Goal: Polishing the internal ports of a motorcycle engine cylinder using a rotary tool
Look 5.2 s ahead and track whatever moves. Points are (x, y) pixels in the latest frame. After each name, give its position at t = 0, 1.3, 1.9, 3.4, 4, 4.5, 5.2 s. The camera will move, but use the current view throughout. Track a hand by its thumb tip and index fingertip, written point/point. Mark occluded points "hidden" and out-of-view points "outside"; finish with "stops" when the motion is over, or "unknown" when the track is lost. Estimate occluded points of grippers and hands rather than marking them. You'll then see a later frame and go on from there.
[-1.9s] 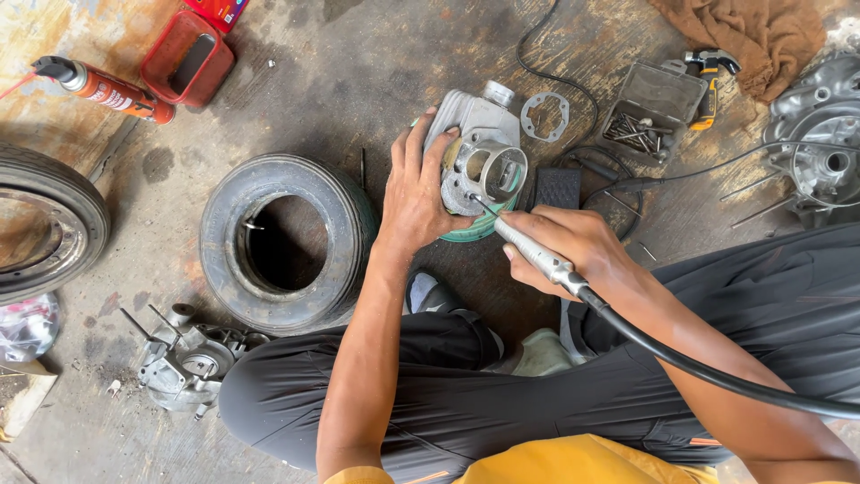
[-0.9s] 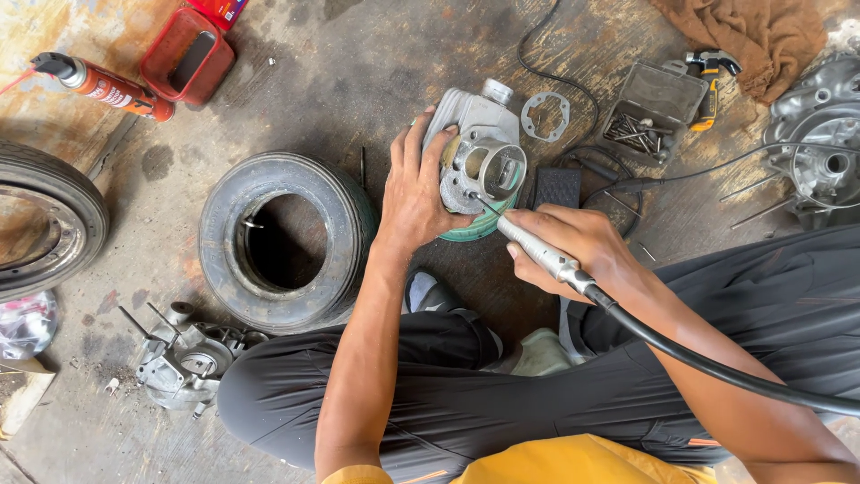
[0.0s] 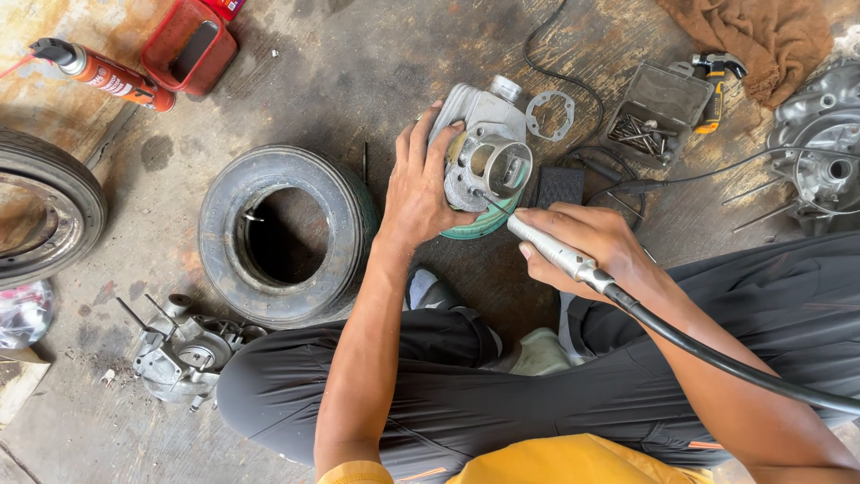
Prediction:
left hand: (485, 213)/(457, 124) (487, 212)/(458, 123) (486, 210)/(456, 122) (492, 198)/(445, 132) (491, 199)/(442, 131) stops

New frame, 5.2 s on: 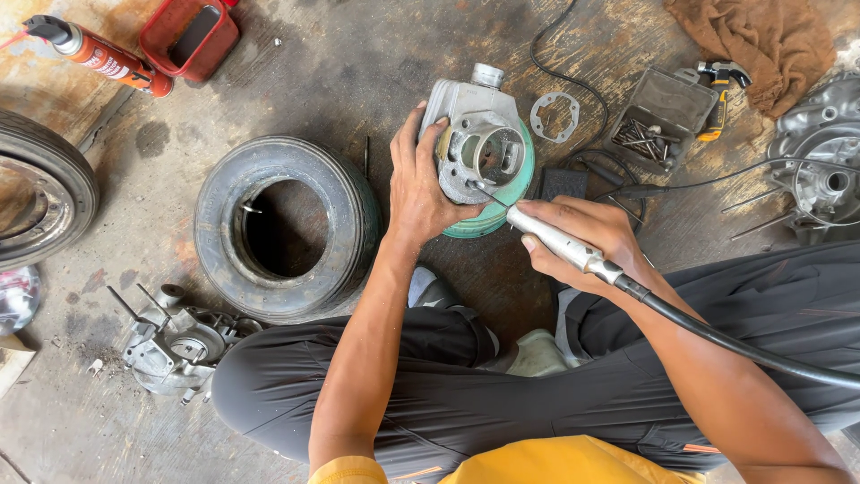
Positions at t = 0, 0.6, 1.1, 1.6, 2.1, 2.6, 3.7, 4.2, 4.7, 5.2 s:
silver flex-shaft rotary tool: (559, 242) (556, 244) (556, 245) (553, 247) (553, 247) (549, 247) (594, 254) (587, 251) (624, 244) (636, 235)
left hand: (492, 201)/(444, 120) (490, 200)/(444, 121) (489, 200)/(444, 122) (489, 199)/(444, 121) (487, 199)/(445, 122) (488, 199)/(442, 122) (494, 196)/(429, 131) (501, 197)/(434, 130) (493, 193)/(422, 121) (491, 198)/(417, 125)
right hand: (533, 235)/(521, 207) (531, 238)/(518, 207) (532, 237)/(517, 204) (529, 241)/(514, 208) (530, 243)/(516, 211) (527, 241)/(510, 212) (565, 246)/(550, 215) (561, 248)/(543, 215) (590, 234)/(577, 200) (598, 221)/(589, 189)

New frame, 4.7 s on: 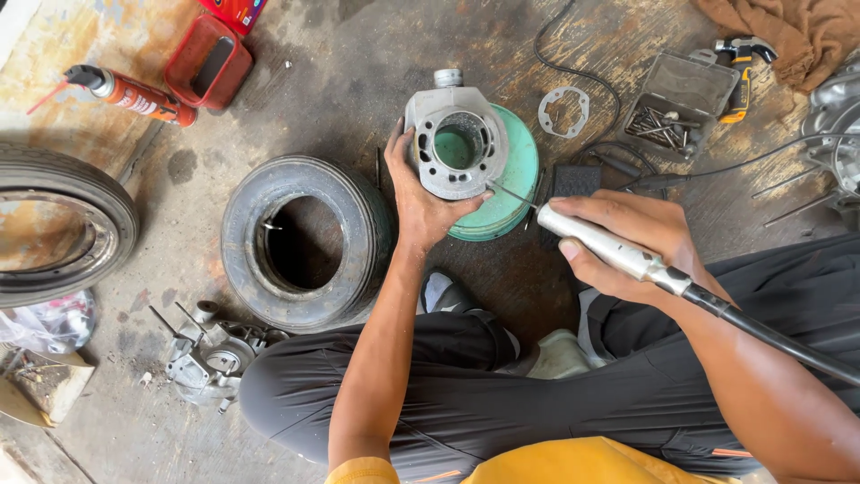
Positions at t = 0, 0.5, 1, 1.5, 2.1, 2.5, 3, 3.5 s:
silver flex-shaft rotary tool: (606, 246) (615, 237) (607, 245) (591, 254) (583, 248) (564, 242) stops
left hand: (489, 198)/(415, 132) (487, 203)/(411, 135) (420, 146)/(409, 142) (434, 140)/(414, 120) (427, 151)/(397, 135) (420, 148)/(391, 138) (425, 149)/(395, 141) (428, 148)/(397, 138)
right hand: (572, 237)/(556, 204) (578, 224)/(565, 193) (570, 237)/(554, 209) (558, 247)/(540, 223) (552, 240)/(539, 213) (534, 236)/(525, 206) (529, 229)/(520, 202) (534, 224)/(523, 197)

